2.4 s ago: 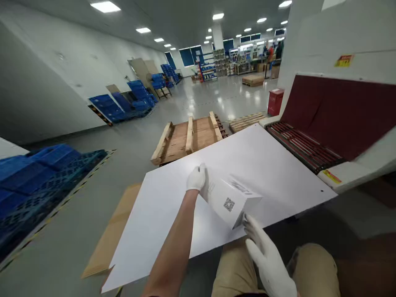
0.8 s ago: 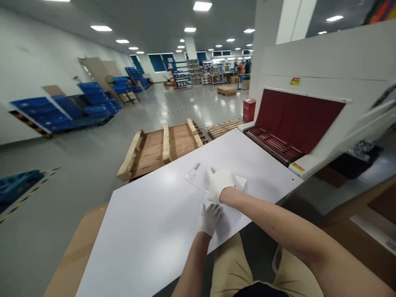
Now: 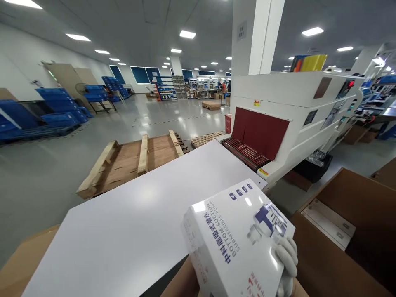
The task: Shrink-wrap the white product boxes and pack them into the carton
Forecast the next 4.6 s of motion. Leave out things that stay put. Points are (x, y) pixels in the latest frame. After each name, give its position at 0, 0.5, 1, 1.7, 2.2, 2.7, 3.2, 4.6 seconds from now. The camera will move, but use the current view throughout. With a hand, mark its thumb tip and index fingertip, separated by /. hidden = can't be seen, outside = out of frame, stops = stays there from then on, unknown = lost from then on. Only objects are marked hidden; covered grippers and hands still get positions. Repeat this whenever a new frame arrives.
white shrink-wrapped product box: (235, 208) (304, 237) outside (317, 257) (301, 258) (313, 250) (334, 237) hidden

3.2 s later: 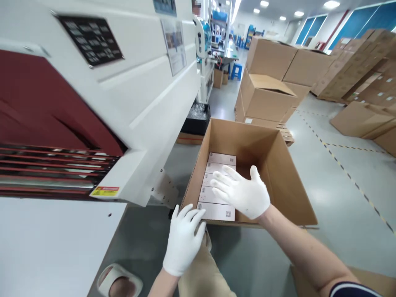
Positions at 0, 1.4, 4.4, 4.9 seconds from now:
left hand: (201, 221)/(206, 212) outside outside unknown
right hand: (250, 163)/(224, 167) outside unknown

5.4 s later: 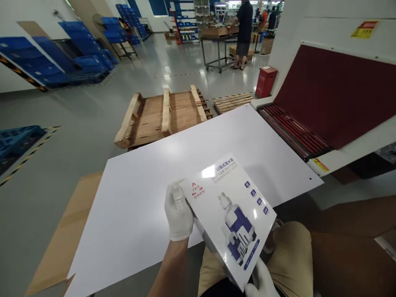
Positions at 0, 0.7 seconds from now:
white shrink-wrapped product box: (228, 219) (240, 182)
left hand: (174, 185)/(188, 183) (209, 151)/(208, 154)
right hand: (243, 283)/(241, 250) (278, 190)/(271, 199)

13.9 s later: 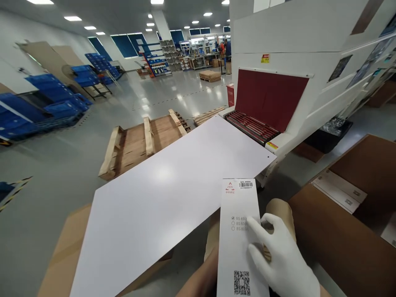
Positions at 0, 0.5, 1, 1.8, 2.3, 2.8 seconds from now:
white shrink-wrapped product box: (241, 239) (254, 236) outside (395, 209) (378, 210) (379, 215)
right hand: (258, 246)/(247, 221) (260, 229)/(261, 194) outside outside (366, 209)/(377, 217) outside

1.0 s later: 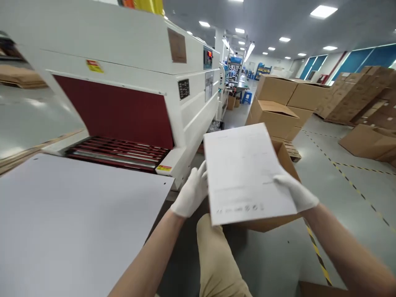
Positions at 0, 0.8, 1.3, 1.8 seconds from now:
white shrink-wrapped product box: (246, 173) (252, 167) (249, 170) (250, 173)
left hand: (198, 171)/(208, 167) (227, 177)/(229, 175) unknown
right hand: (270, 177)/(259, 161) (253, 168)/(261, 164) (246, 173)/(251, 174) (255, 163)/(257, 166)

